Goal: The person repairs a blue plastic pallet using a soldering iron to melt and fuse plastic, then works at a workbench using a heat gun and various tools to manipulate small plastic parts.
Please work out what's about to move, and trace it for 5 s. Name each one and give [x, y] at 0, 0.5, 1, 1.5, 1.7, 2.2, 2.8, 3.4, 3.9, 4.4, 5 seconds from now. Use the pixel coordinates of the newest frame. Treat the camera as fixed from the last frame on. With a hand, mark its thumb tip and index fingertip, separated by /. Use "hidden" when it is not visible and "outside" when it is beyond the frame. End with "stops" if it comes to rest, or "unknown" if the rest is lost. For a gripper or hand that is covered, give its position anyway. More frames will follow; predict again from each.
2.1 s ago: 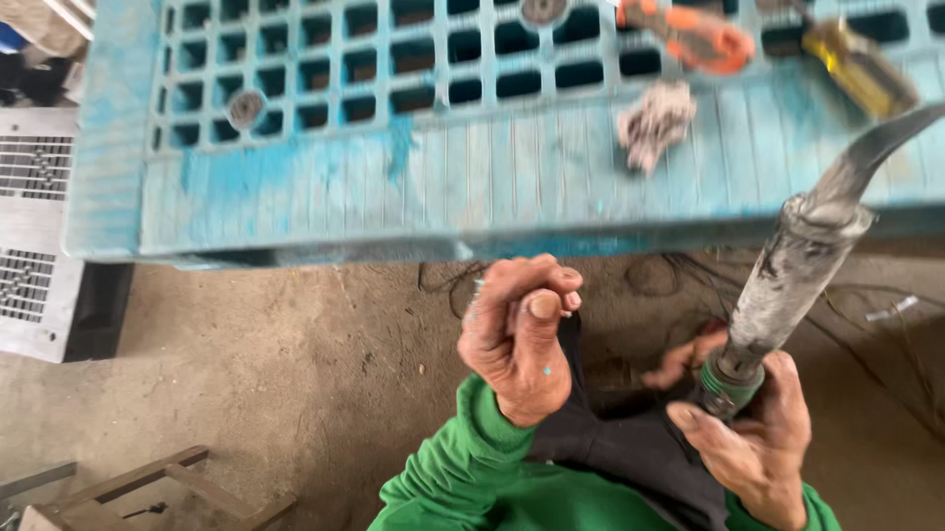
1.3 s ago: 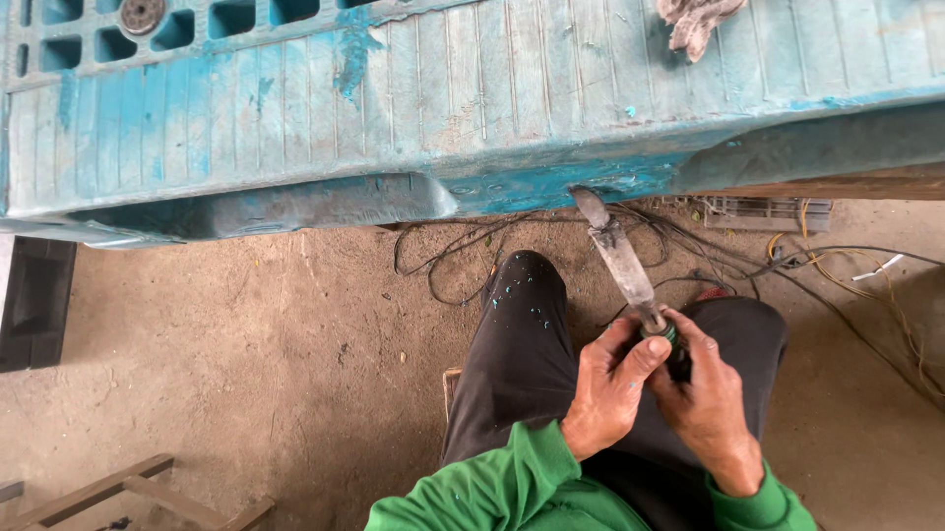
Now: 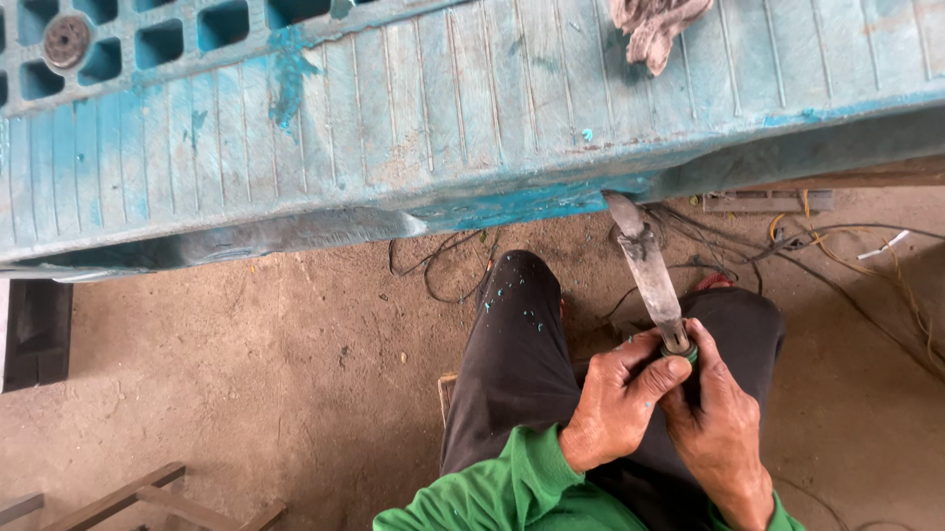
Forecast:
soldering iron with green handle: [657, 292] [654, 285] [716, 272] [694, 258] [704, 262] [671, 277] [654, 283] [665, 286] [676, 296] [717, 306] [706, 304]
left hand: [683, 361]/[692, 344] [680, 354]/[686, 336] [760, 338]/[769, 324] [749, 317]/[756, 315] [748, 324]/[759, 310] [711, 329]/[713, 320] [688, 339]/[691, 325] [696, 345]/[696, 330] [714, 359]/[714, 349] [761, 383]/[764, 365] [751, 372]/[749, 378]
right hand: [663, 372]/[701, 322] [663, 364]/[697, 312] [772, 357]/[809, 281] [749, 329]/[775, 250] [751, 326]/[785, 255] [696, 347]/[719, 282] [669, 350]/[700, 295] [677, 351]/[709, 298] [703, 375]/[731, 307] [761, 401]/[804, 320] [752, 400]/[778, 318]

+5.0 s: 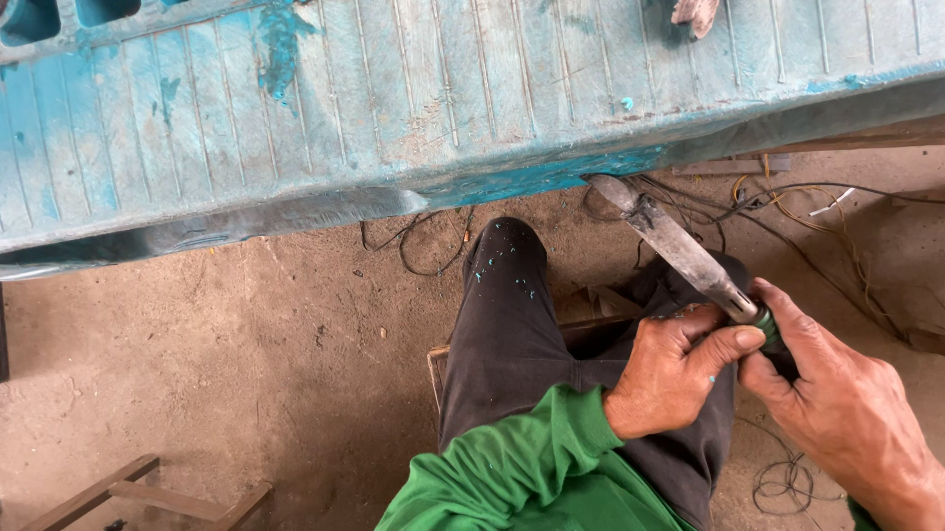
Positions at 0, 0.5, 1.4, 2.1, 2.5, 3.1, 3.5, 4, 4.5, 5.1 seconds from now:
soldering iron with green handle: [703, 273] [666, 263] [686, 261] [713, 260] [671, 257] [601, 268] [609, 273] [616, 271] [664, 244] [674, 238]
left hand: [752, 336]/[746, 342] [709, 320]/[708, 307] [727, 329]/[729, 298] [755, 329]/[750, 313] [710, 313]/[705, 296] [637, 324]/[630, 311] [645, 330]/[640, 318] [653, 328]/[647, 320] [715, 301]/[716, 288] [725, 295]/[725, 278]
right hand: [746, 361]/[770, 282] [698, 336]/[718, 274] [723, 333]/[756, 268] [746, 335]/[787, 270] [685, 329]/[712, 267] [609, 335]/[630, 283] [621, 341]/[646, 288] [630, 341]/[650, 289] [722, 321]/[746, 245] [726, 303]/[751, 226]

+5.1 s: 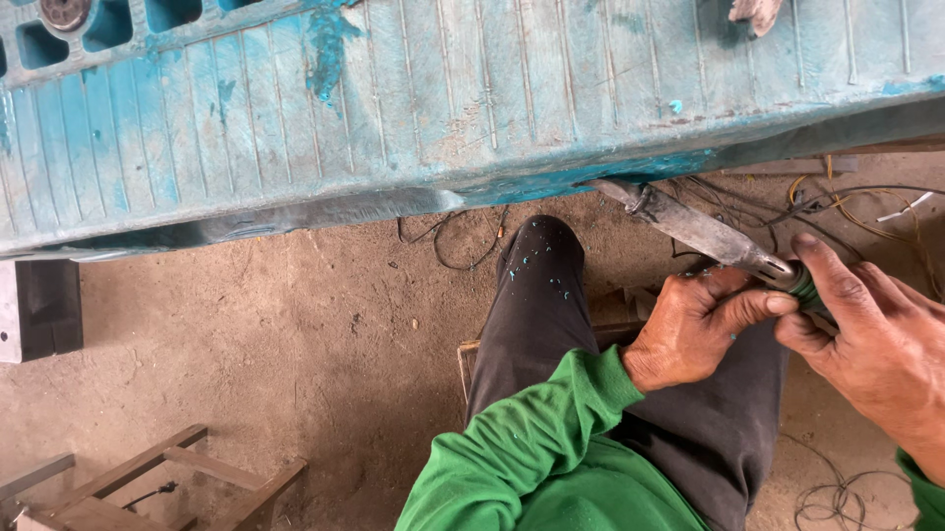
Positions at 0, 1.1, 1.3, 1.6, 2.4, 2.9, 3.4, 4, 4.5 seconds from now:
soldering iron with green handle: [719, 242] [650, 256] [668, 257] [692, 259] [585, 285] [628, 281] [672, 278] [653, 274] [659, 269]
left hand: [774, 305]/[774, 286] [704, 317]/[703, 299] [719, 318]/[717, 297] [741, 325]/[740, 299] [615, 343]/[617, 331] [654, 341]/[657, 329] [701, 338]/[702, 324] [684, 327]/[684, 315] [693, 318]/[692, 302]
right hand: [774, 314]/[807, 233] [704, 333]/[722, 251] [724, 337]/[745, 250] [744, 341]/[771, 266] [607, 358]/[624, 301] [644, 352]/[671, 295] [691, 348]/[721, 294] [662, 340]/[690, 284] [677, 328]/[704, 272]

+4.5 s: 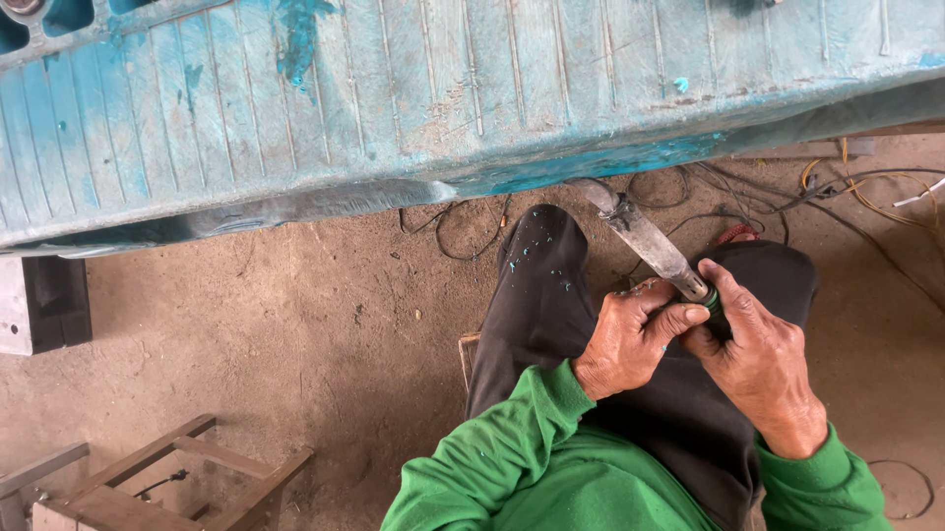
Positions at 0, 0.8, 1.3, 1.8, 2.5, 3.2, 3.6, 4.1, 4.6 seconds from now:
soldering iron with green handle: [664, 260] [675, 270] [630, 260] [647, 269] [729, 277] [755, 275] [769, 266] [757, 272] [754, 275]
left hand: [699, 311]/[699, 294] [709, 326]/[709, 306] [662, 308]/[658, 298] [682, 326]/[678, 315] [763, 349]/[762, 333] [793, 355]/[788, 337] [793, 343]/[794, 319] [786, 351]/[787, 331] [779, 353]/[780, 331]
right hand: [682, 320]/[711, 262] [697, 330]/[717, 281] [644, 319]/[665, 266] [668, 335]/[690, 286] [751, 357]/[790, 294] [778, 367]/[818, 301] [788, 337]/[846, 281] [779, 359]/[834, 295] [766, 363]/[812, 303]

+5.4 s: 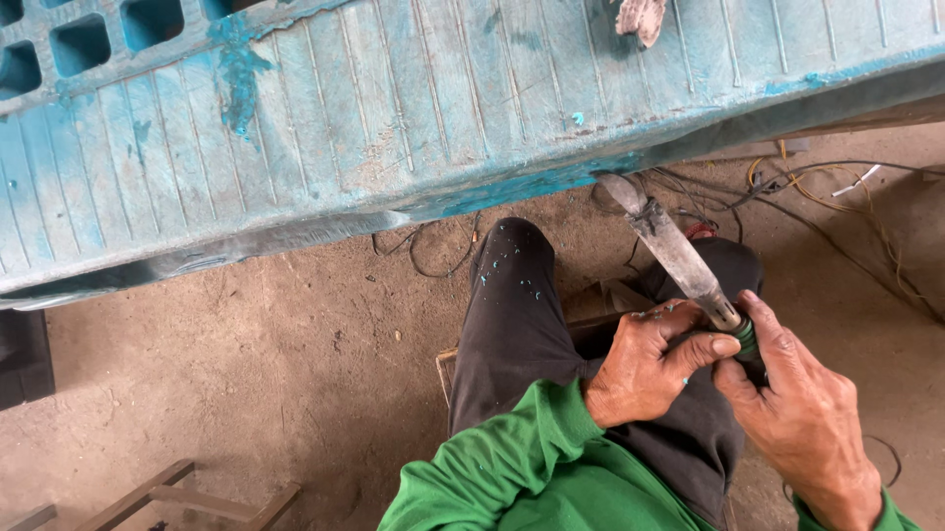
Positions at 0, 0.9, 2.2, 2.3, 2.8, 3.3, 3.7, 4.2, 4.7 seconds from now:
soldering iron with green handle: [694, 274] [692, 268] [711, 256] [713, 254] [725, 246] [715, 249] [717, 247] [655, 291] [637, 297]
crumpled grey rag: [639, 16] [639, 16] [639, 16] [639, 16] [639, 16] [639, 16] [639, 16] [639, 16] outside
left hand: [730, 343]/[727, 323] [739, 338]/[736, 322] [758, 318]/[749, 301] [760, 313]/[753, 294] [772, 305]/[764, 281] [772, 303]/[759, 287] [775, 303]/[763, 287] [675, 125]/[709, 25] outside
right hand: [724, 360]/[754, 299] [734, 358]/[759, 282] [750, 329]/[779, 259] [753, 319]/[788, 252] [760, 310]/[803, 239] [759, 327]/[791, 244] [760, 321]/[790, 243] [660, 367]/[655, 327] [640, 354]/[642, 318]

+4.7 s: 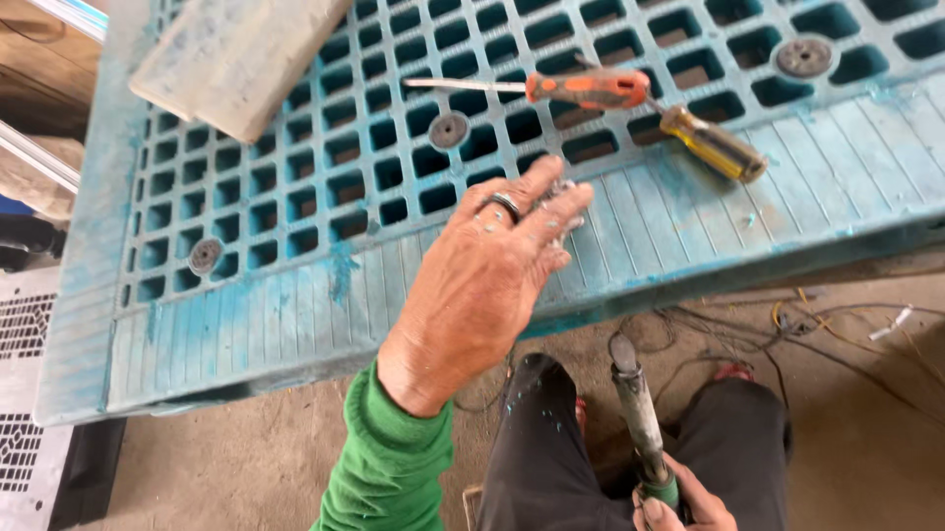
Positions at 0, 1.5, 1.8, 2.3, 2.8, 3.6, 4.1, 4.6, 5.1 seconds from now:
soldering iron with green handle: [644, 431] [611, 421] [612, 428] [608, 426] [620, 415] [651, 393] [609, 420] stops
crumpled grey rag: [563, 207] hidden [529, 394] [526, 391] [506, 387] [524, 371] [531, 350] stops
left hand: [568, 245]/[591, 174] [515, 396]/[517, 384] [532, 404]/[529, 385] [530, 402]/[525, 380] [514, 397]/[499, 373] [530, 384]/[520, 365] [534, 358]/[532, 344] stops
right hand: [650, 488]/[652, 453] [638, 509]/[601, 476] [635, 505]/[602, 470] [613, 503]/[609, 461] [623, 485]/[637, 445] [669, 450]/[689, 408] [640, 510]/[608, 477] [632, 501]/[592, 473] [629, 500]/[589, 470]

